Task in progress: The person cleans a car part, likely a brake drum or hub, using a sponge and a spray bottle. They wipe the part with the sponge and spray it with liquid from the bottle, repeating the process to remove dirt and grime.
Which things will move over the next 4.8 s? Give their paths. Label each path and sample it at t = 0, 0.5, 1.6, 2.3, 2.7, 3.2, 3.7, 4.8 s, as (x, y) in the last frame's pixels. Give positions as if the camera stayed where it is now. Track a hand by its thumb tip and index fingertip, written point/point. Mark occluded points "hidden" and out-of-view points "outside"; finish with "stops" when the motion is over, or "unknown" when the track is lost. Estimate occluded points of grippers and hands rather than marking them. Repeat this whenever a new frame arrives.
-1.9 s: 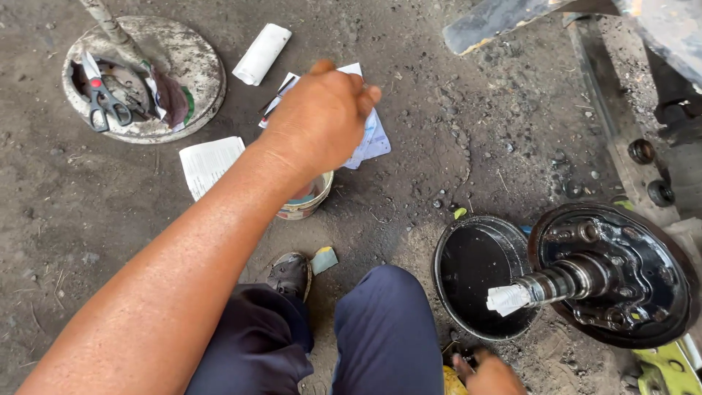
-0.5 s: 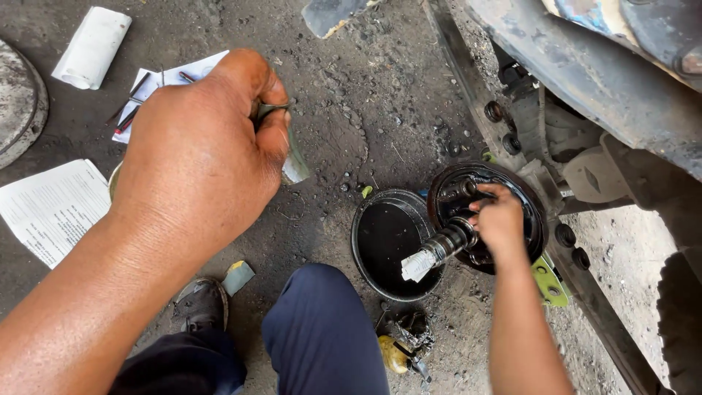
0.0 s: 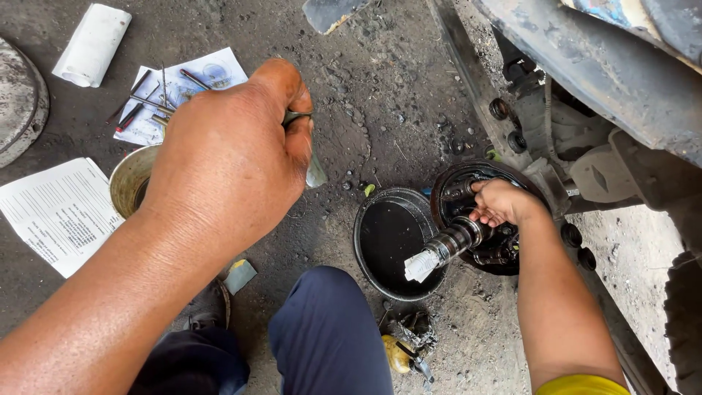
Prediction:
yellow spray bottle with black trigger: (397, 353) (397, 353) (397, 353) (397, 353) (399, 359) (463, 377) (481, 307) outside
green sponge: (314, 168) (301, 165) (318, 159) (319, 158) (328, 164) (336, 159) (323, 156) (286, 179)
left hand: (292, 126)/(291, 109) (279, 122)/(277, 109) (302, 120)/(299, 105) (304, 117)/(302, 100) (316, 118)/(315, 104) (320, 117)/(325, 100) (304, 118)/(307, 101) (252, 138)/(246, 131)
right hand: (485, 207)/(473, 187) (491, 190)/(475, 187) (483, 188)/(481, 181) (471, 358)/(473, 346) (391, 369)/(414, 363) (475, 335)/(481, 335) (496, 255)/(508, 245) (446, 358)/(424, 286)

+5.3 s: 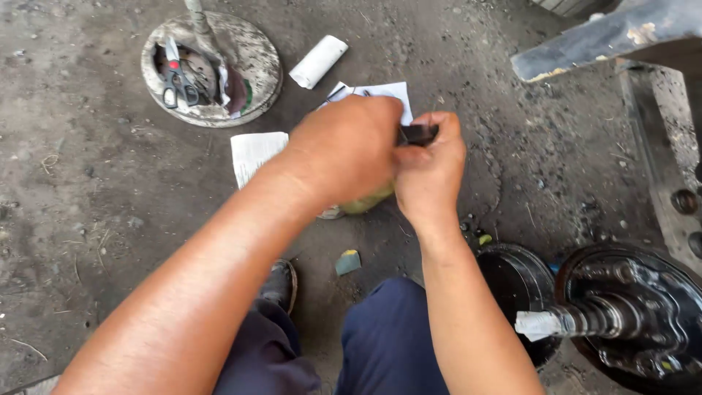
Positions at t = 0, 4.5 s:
yellow spray bottle with black trigger: (371, 192) (246, 226)
right hand: (402, 152)/(417, 130) (666, 328)/(666, 328)

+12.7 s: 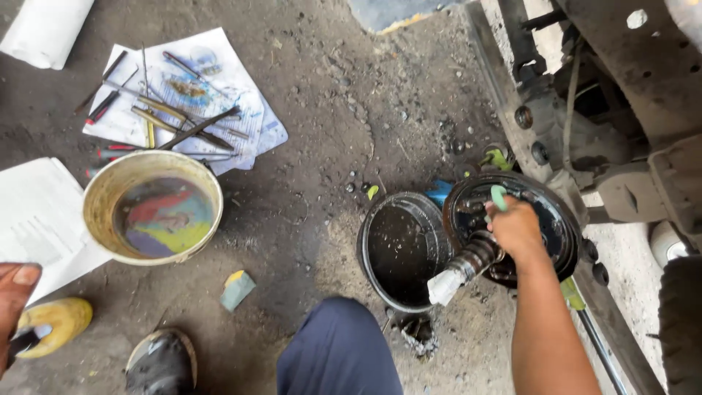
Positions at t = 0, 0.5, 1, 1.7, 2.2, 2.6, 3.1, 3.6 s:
green sponge: (499, 197) (266, 201) (131, 228) (437, 219) (454, 199) (455, 198) (451, 200) (394, 247)
left hand: (21, 272)/(30, 277) (21, 280)/(23, 287) (7, 301)/(7, 302) (180, 248)/(184, 201) (299, 221)/(287, 215) (289, 205)/(280, 203) (302, 196)/(289, 191) (304, 200)/(291, 191)
right hand: (489, 206)/(502, 197) (295, 221)/(266, 185) (139, 231)/(130, 231) (437, 223)/(444, 223) (479, 217)/(460, 196) (467, 215)/(471, 201) (461, 218)/(465, 203) (401, 259)/(396, 253)

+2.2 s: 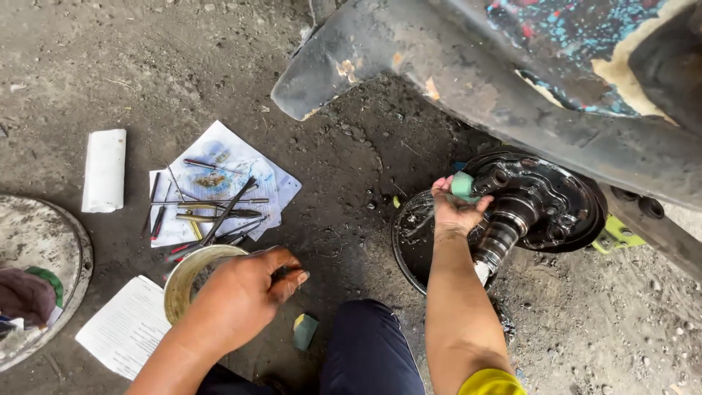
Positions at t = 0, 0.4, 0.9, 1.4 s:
green sponge: (463, 185) (466, 182) (463, 184) (423, 249)
left hand: (303, 278)/(295, 274) (293, 267)/(287, 266) (298, 258)/(290, 255) (298, 263)/(290, 256)
right hand: (492, 194)/(468, 180) (484, 194)/(483, 179) (480, 199)/(478, 183) (432, 258)/(427, 253)

